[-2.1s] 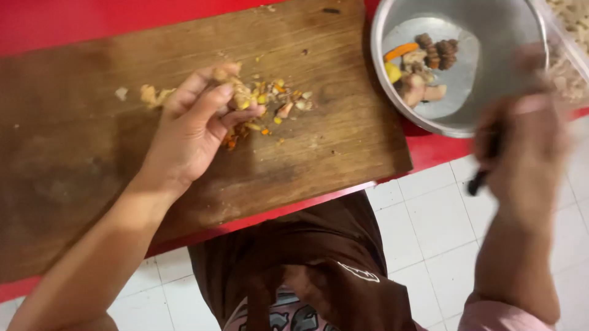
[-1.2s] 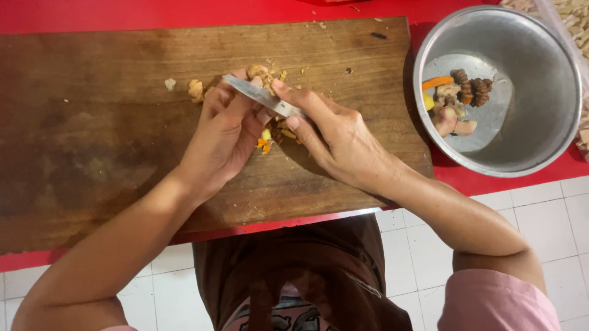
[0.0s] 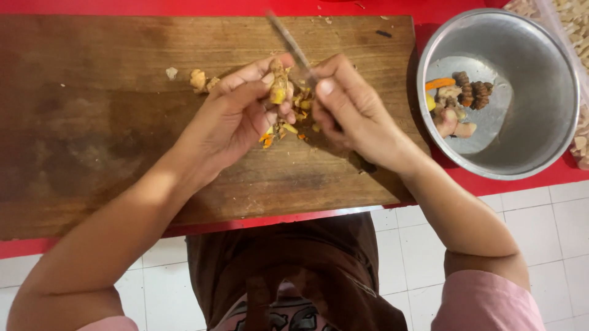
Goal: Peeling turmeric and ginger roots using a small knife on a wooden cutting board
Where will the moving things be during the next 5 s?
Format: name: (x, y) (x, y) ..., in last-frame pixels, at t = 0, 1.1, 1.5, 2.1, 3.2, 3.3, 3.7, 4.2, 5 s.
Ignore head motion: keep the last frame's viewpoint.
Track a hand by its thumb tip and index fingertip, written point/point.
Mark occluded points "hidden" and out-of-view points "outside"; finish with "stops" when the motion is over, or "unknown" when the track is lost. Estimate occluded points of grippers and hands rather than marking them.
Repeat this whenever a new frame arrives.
small knife with black handle: (315, 83) (300, 109) (306, 102) (304, 102) (316, 113) (315, 112) (322, 109) (312, 115) (312, 122)
yellow-fleshed ginger piece: (279, 83) (275, 79) (289, 87) (292, 92) (295, 90) (295, 91) (302, 104) (295, 97) (289, 90)
left hand: (275, 84)/(294, 59) (270, 79)/(277, 70) (284, 90)/(286, 76) (288, 92)/(282, 81) (292, 98)/(307, 68) (292, 98)/(308, 69) (300, 108)/(304, 90) (294, 110)/(292, 99) (282, 86)/(291, 68)
right hand: (322, 88)/(318, 93) (307, 122)/(292, 82) (313, 115)/(302, 88) (313, 115)/(309, 92) (326, 127)/(313, 83) (323, 125)/(311, 84) (333, 121)/(318, 83) (324, 127)/(306, 92) (323, 136)/(308, 97)

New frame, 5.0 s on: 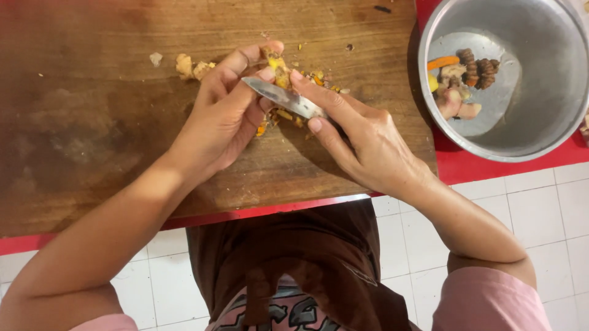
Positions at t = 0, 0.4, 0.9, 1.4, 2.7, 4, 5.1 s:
small knife with black handle: (304, 107) (298, 104) (306, 101) (301, 101) (309, 99) (313, 102) (303, 84)
yellow-fleshed ginger piece: (279, 73) (279, 73) (280, 73) (285, 82) (289, 73) (290, 87) (292, 93)
left hand: (271, 69)/(280, 49) (270, 69)/(286, 59) (278, 80)/(281, 52) (283, 88)/(289, 70) (287, 91)/(298, 47) (283, 93)/(300, 94) (286, 93)/(302, 109)
right hand: (316, 122)/(299, 79) (310, 118)/(296, 79) (320, 114)/(309, 62) (314, 114)/(301, 79) (318, 112)/(306, 59) (326, 116)/(310, 63) (317, 98)/(309, 58)

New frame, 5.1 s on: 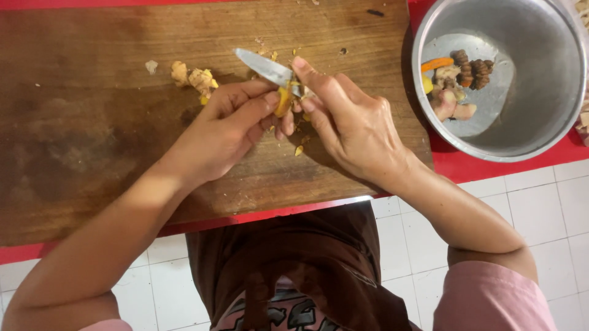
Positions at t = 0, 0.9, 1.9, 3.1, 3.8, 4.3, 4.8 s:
small knife with black handle: (296, 87) (302, 91) (297, 103) (303, 109) (305, 112) (304, 105) (308, 90)
yellow-fleshed ginger piece: (285, 97) (284, 77) (276, 65) (280, 74) (282, 77) (280, 75) (294, 100)
left hand: (279, 97)/(296, 112) (275, 90)/(292, 91) (261, 84)/(266, 40) (278, 98)/(275, 56) (279, 98)/(280, 61) (280, 99)/(281, 59) (287, 113)/(291, 68)
right hand: (311, 102)/(301, 61) (311, 105)/(299, 58) (310, 116)/(291, 71) (314, 122)/(295, 83) (316, 125)/(300, 84) (316, 120)/(302, 72) (314, 104)/(305, 69)

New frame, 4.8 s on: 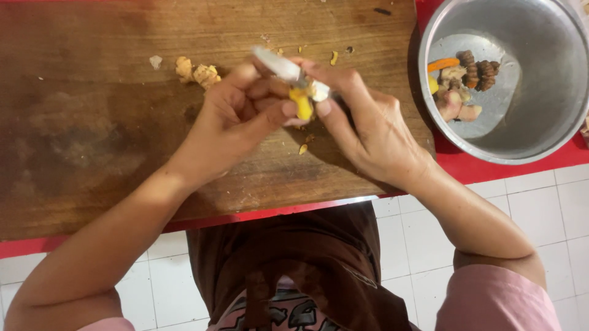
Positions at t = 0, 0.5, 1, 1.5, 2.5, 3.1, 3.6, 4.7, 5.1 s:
small knife with black handle: (315, 89) (309, 98) (305, 91) (322, 78) (306, 108) (305, 105) (305, 96) (303, 94) (315, 98)
yellow-fleshed ginger piece: (301, 98) (282, 70) (289, 80) (280, 69) (288, 74) (290, 85) (290, 90) (286, 90) (276, 72)
left hand: (293, 112)/(298, 67) (285, 97)/(286, 50) (288, 103)/(287, 62) (277, 89)/(279, 30) (288, 109)/(290, 47) (287, 108)/(296, 55) (287, 107)/(298, 66) (281, 103)/(300, 69) (273, 87)/(287, 36)
right hand: (321, 103)/(312, 68) (322, 113)/(311, 59) (314, 103)/(301, 62) (331, 94)/(310, 48) (319, 123)/(308, 92) (315, 116)/(312, 89) (316, 113)/(302, 74) (317, 107)/(305, 69) (330, 114)/(324, 65)

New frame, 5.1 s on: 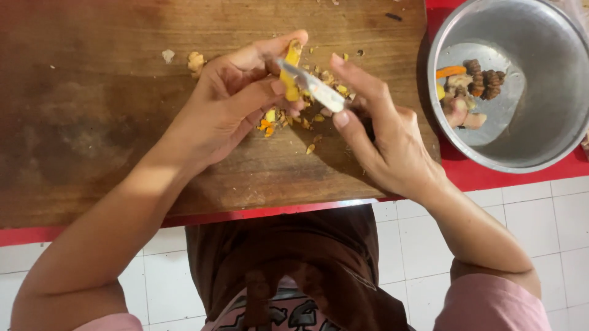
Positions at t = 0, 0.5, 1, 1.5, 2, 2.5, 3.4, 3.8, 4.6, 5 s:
small knife with black handle: (329, 98) (318, 113) (320, 115) (322, 117) (317, 106) (344, 86) (316, 92) (333, 79) (311, 100) (310, 99)
yellow-fleshed ginger piece: (292, 71) (293, 69) (297, 71) (300, 74) (306, 97) (302, 97) (301, 99) (285, 64) (283, 56) (283, 58)
left hand: (288, 86)/(304, 36) (289, 89)/(304, 42) (294, 93)/(306, 40) (293, 98)/(307, 53) (299, 109)/(320, 66) (296, 106)/(312, 78) (298, 101)/(306, 100) (280, 71)/(300, 41) (276, 77)/(279, 64) (282, 78)/(285, 53)
right hand: (343, 115)/(340, 66) (332, 127)/(316, 83) (331, 128)/(312, 86) (333, 133)/(315, 91) (329, 123)/(321, 80) (353, 100)/(344, 62) (323, 107)/(319, 64) (343, 98)/(333, 45) (325, 116)/(309, 72) (326, 117)/(311, 73)

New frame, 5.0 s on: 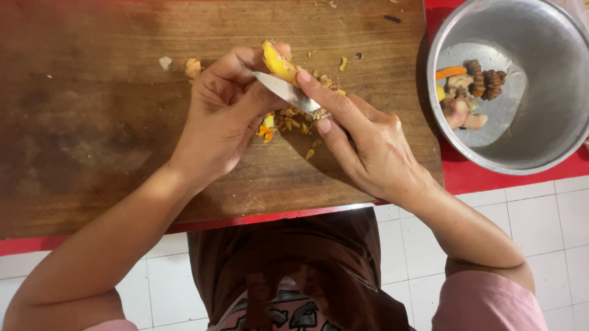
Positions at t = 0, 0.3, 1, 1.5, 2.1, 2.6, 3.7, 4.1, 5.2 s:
small knife with black handle: (308, 104) (307, 107) (316, 104) (316, 110) (309, 102) (343, 81) (310, 86) (318, 104) (317, 110)
yellow-fleshed ginger piece: (280, 63) (285, 68) (296, 85) (292, 84) (296, 93) (296, 102) (308, 137) (281, 72) (275, 73)
left hand: (278, 84)/(282, 59) (281, 90)/(291, 64) (291, 97)/(307, 91) (291, 97)/(309, 75) (288, 99)/(302, 105) (291, 104)/(322, 84) (305, 145)/(309, 141) (283, 85)/(278, 75) (277, 83)/(264, 78)
right hand: (325, 122)/(309, 78) (325, 123)/(308, 86) (332, 119)/(316, 89) (332, 126)/(319, 73) (328, 116)/(312, 82) (354, 101)/(343, 64) (332, 109)/(314, 63) (329, 123)/(317, 74) (329, 123)/(320, 68)

